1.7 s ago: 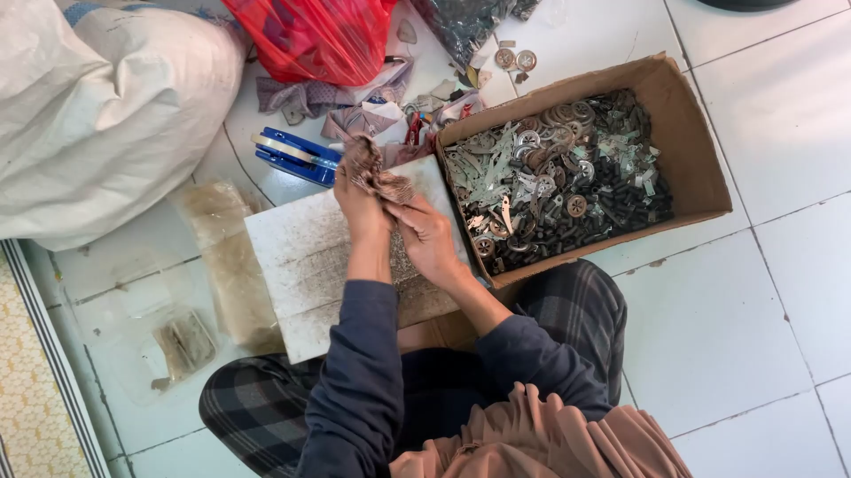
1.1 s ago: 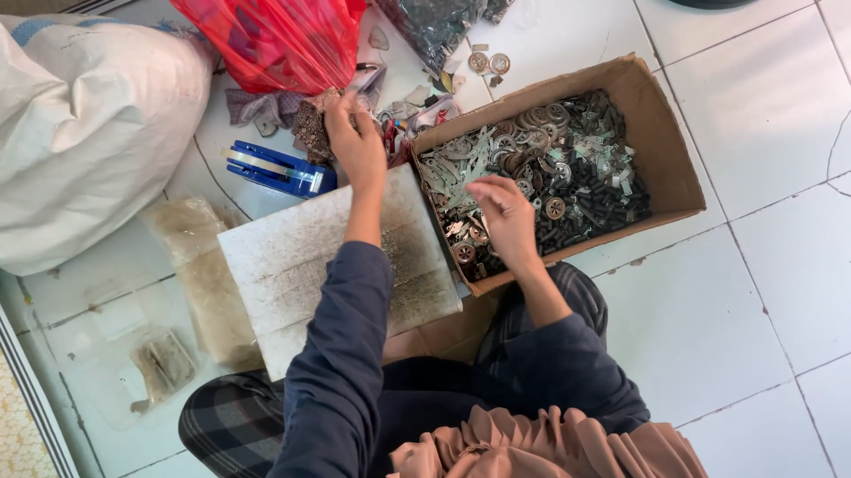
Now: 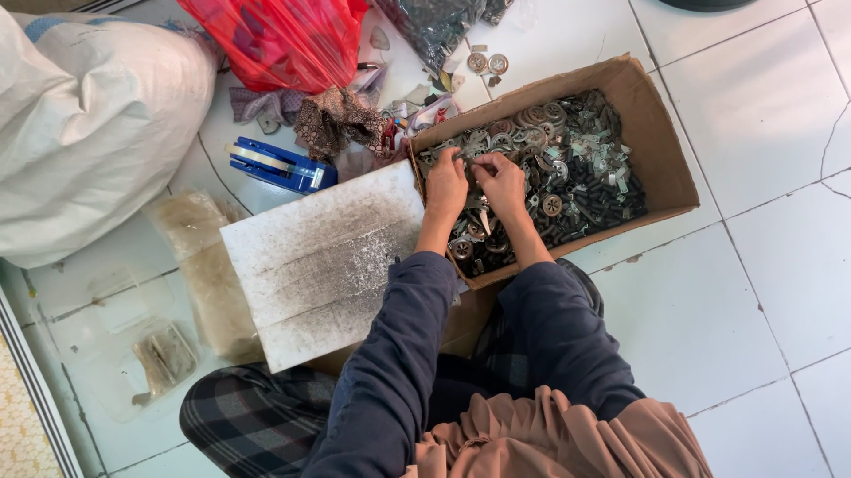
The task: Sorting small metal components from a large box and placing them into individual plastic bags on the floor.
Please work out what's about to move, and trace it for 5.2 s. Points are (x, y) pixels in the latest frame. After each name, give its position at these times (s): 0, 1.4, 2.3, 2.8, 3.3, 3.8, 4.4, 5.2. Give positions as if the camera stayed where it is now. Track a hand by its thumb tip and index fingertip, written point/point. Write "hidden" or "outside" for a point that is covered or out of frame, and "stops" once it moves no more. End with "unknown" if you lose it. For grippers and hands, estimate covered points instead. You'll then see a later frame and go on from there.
curved flat metal piece: hidden hidden hidden hidden (448, 162) (348, 249) (341, 257) (343, 254)
left hand: (456, 162)/(456, 151) (326, 245)/(316, 239) (455, 181)/(451, 170) (453, 177)/(436, 156) (444, 165)/(436, 150) (334, 256)/(320, 247) (333, 261)/(324, 252) (465, 182)/(463, 162)
right hand: (474, 169)/(476, 162) (336, 280)/(324, 269) (459, 170)/(464, 160) (465, 168)/(464, 164) (461, 191)/(457, 181) (360, 268)/(354, 258) (348, 276)/(343, 266) (485, 171)/(493, 165)

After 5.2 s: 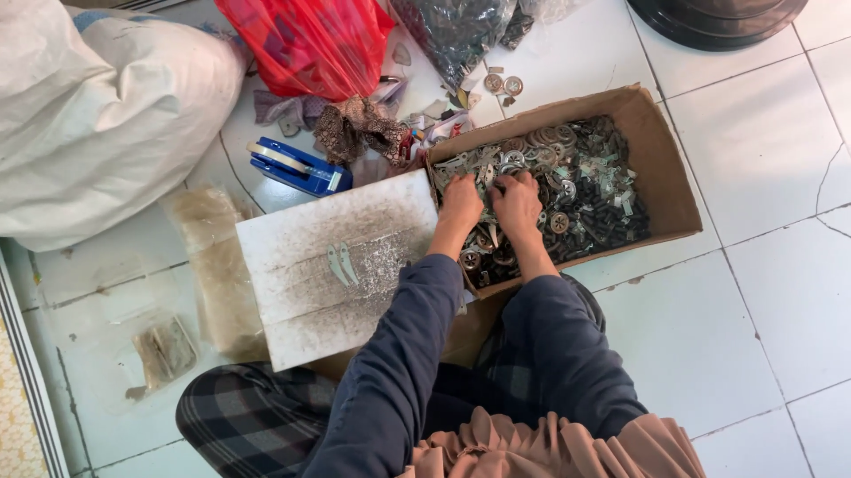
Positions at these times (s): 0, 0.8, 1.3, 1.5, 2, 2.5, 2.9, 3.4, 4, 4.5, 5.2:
curved flat metal piece: hidden (485, 177) (387, 241) (364, 256) (357, 252) stops
left hand: (473, 198)/(472, 178) (483, 172)/(485, 164) (380, 242)/(373, 221) (347, 267)/(341, 249) (359, 267)/(354, 254) (375, 251)/(373, 239) (469, 198)/(472, 191) (462, 190)/(457, 194) (472, 178)/(464, 151) (465, 183)/(460, 164) (486, 169)/(475, 152)
right hand: (494, 188)/(502, 183) (488, 189)/(493, 182) (398, 265)/(395, 252) (376, 277)/(373, 263) (360, 277)/(358, 263) (404, 251)/(397, 241) (495, 191)/(492, 183) (488, 197)/(488, 187) (490, 193)/(488, 186) (489, 192)/(489, 187) (495, 181)/(491, 176)

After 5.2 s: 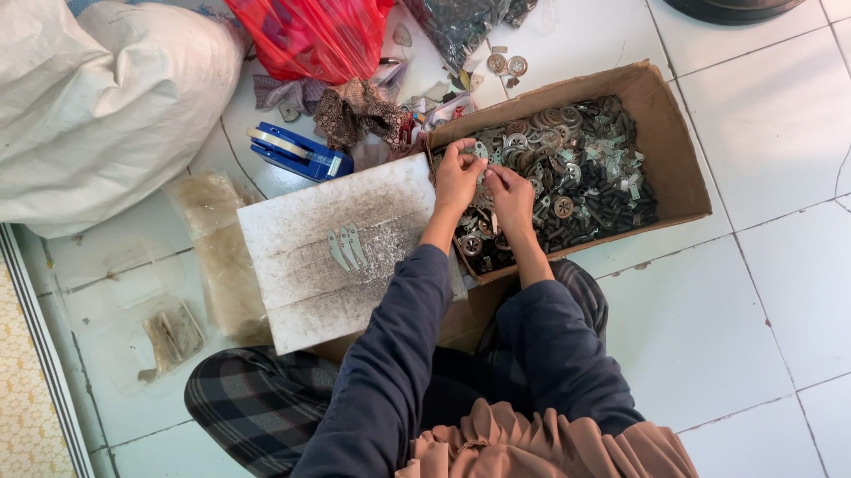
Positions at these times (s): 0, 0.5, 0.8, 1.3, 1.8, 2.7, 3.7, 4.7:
curved flat metal piece: (481, 155) (409, 238) (368, 266) (354, 268) (355, 255) stops
curved flat metal piece: hidden hidden hidden hidden hidden hidden (486, 176) (395, 222)
left hand: (482, 160)/(471, 143) (410, 233)/(399, 211) (357, 252)/(346, 239) (350, 262)/(339, 248) (425, 212)/(425, 198) (461, 187)/(463, 185) (475, 187)/(472, 185) (392, 228)/(386, 216)
right hand: (491, 172)/(487, 168) (416, 254)/(418, 243) (374, 273)/(371, 264) (358, 276)/(357, 269) (462, 210)/(459, 203) (490, 187)/(489, 173) (493, 164)/(497, 161) (396, 250)/(392, 237)

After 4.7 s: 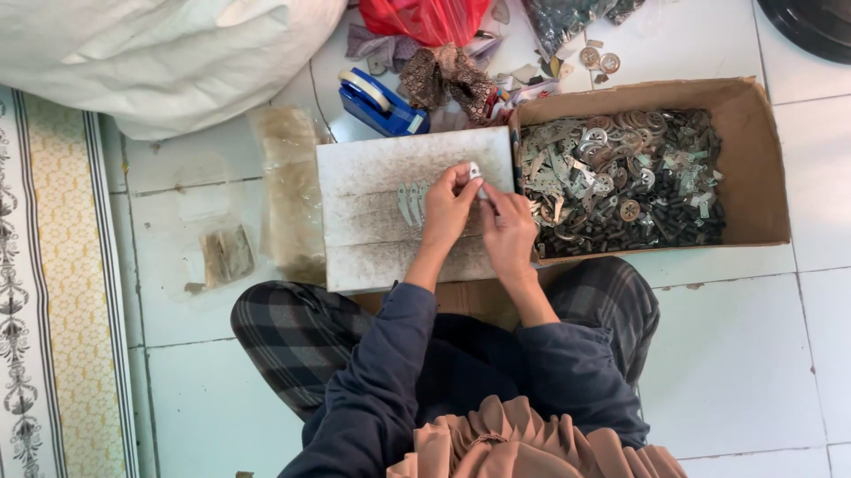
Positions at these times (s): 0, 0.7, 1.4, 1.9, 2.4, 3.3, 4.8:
curved flat metal piece: (476, 179) (440, 203) stops
left hand: (479, 181)/(474, 169) (432, 211)/(423, 195) (449, 197)/(445, 178) (534, 173)/(532, 168) (537, 165)/(532, 152) (549, 180)/(535, 143) (556, 172)/(536, 152)
right hand: (481, 201)/(483, 185) (440, 218)/(447, 206) (459, 210)/(467, 196) (567, 171)/(570, 167) (559, 173)/(563, 166) (582, 170)/(579, 162) (580, 167)/(577, 166)

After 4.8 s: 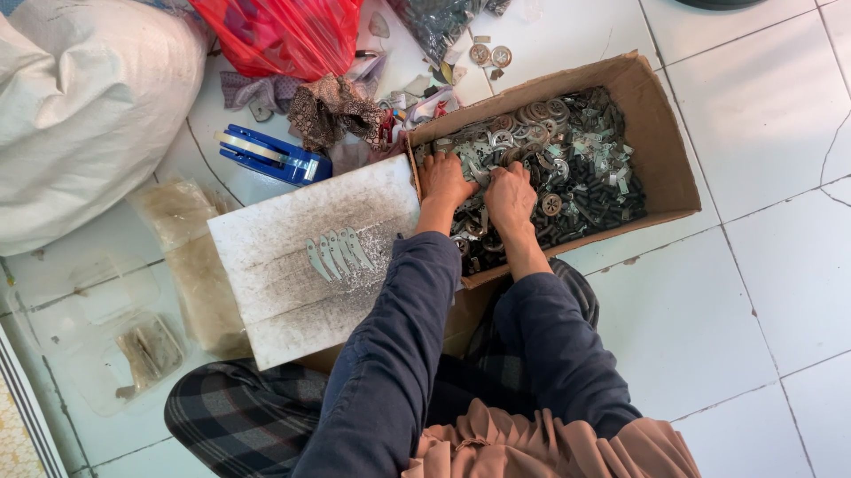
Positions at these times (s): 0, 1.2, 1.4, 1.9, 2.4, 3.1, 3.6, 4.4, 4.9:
curved flat metal piece: hidden (484, 172) (481, 174) (479, 180) (419, 244) (327, 311) (329, 308) stops
left hand: (479, 182)/(455, 165) (459, 155)/(462, 140) (439, 152)/(442, 132) (450, 160)/(456, 137) (365, 291)/(375, 277) (327, 334)/(319, 326) (329, 321)/(328, 313) (450, 175)/(452, 159) (464, 164)/(470, 146)
right hand: (497, 177)/(495, 175) (499, 173)/(493, 163) (494, 171)/(489, 166) (475, 178)/(479, 176) (415, 252)/(420, 227) (327, 301)/(326, 271) (352, 285)/(355, 257) (476, 147)/(472, 142) (481, 147)/(480, 140)

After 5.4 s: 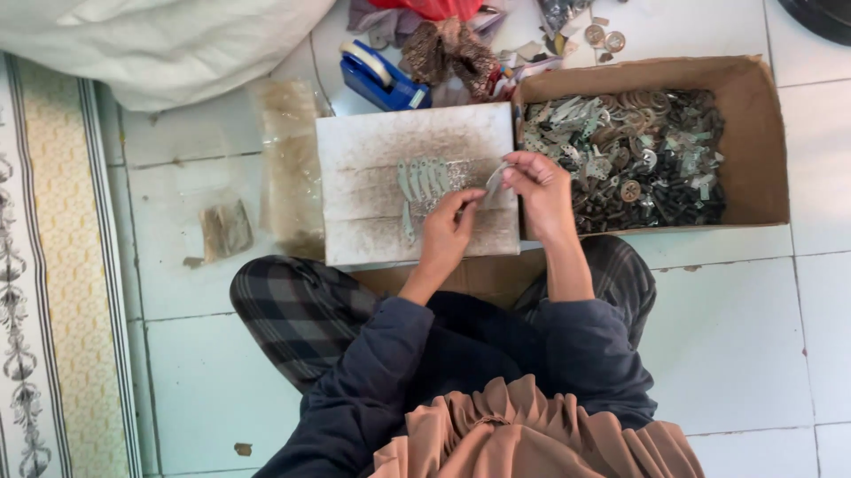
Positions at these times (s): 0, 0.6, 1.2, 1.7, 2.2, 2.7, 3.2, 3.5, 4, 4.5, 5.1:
curved flat metal piece: (493, 183) (410, 218) (410, 223) stops
curved flat metal piece: hidden hidden hidden hidden hidden hidden (564, 139) (556, 148) (561, 151) (436, 235) (416, 238)
left hand: (473, 205)/(485, 192) (403, 255)/(404, 245) (410, 255)/(413, 242) (545, 182)/(555, 175) (544, 179)/(536, 174) (545, 165)/(544, 156) (547, 129)/(559, 119) (540, 141)/(552, 128) (546, 135)/(558, 115) (401, 246)/(413, 234) (409, 248)/(408, 237)
right hand: (505, 174)/(507, 158) (416, 211)/(412, 200) (422, 211)/(419, 200) (575, 167)/(572, 157) (559, 124)/(554, 117) (562, 130)/(566, 126) (563, 148)/(565, 147) (557, 158)/(558, 155) (572, 150)/(572, 144) (442, 234)/(442, 226) (421, 234)/(422, 225)

